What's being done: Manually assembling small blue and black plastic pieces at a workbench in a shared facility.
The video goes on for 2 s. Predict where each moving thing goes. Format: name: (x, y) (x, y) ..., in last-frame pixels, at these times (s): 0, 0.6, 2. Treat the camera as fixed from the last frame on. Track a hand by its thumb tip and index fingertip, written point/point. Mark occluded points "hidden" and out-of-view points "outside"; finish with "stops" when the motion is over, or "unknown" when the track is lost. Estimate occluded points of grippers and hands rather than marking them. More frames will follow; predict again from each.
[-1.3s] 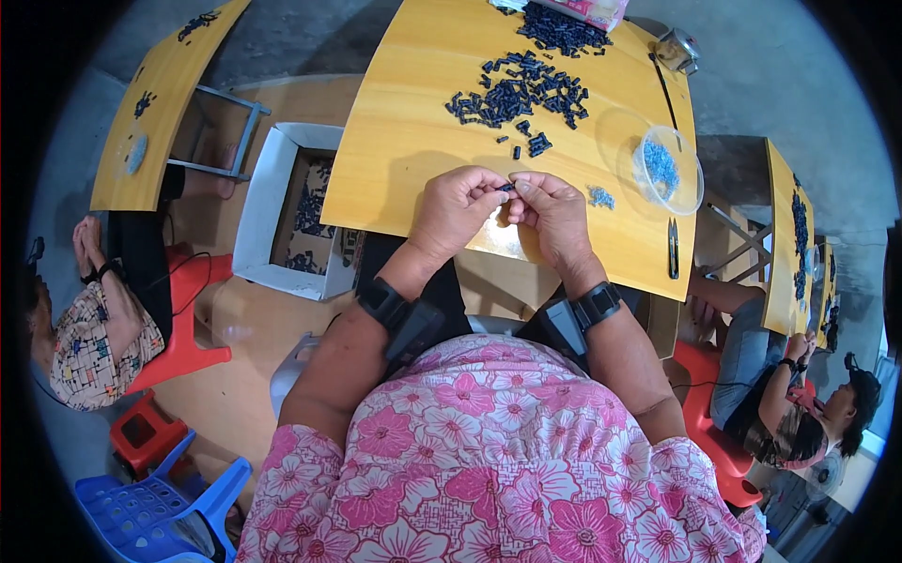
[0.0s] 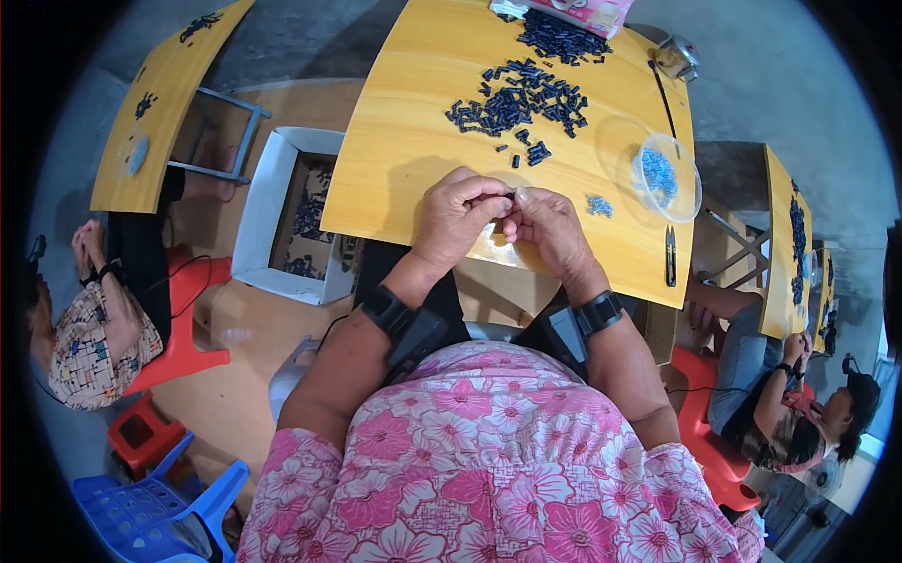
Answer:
left hand: (500, 203)/(504, 196) (508, 207)/(505, 179) (482, 198)/(493, 174)
right hand: (518, 190)/(500, 207) (518, 201)/(503, 199) (513, 209)/(509, 207)

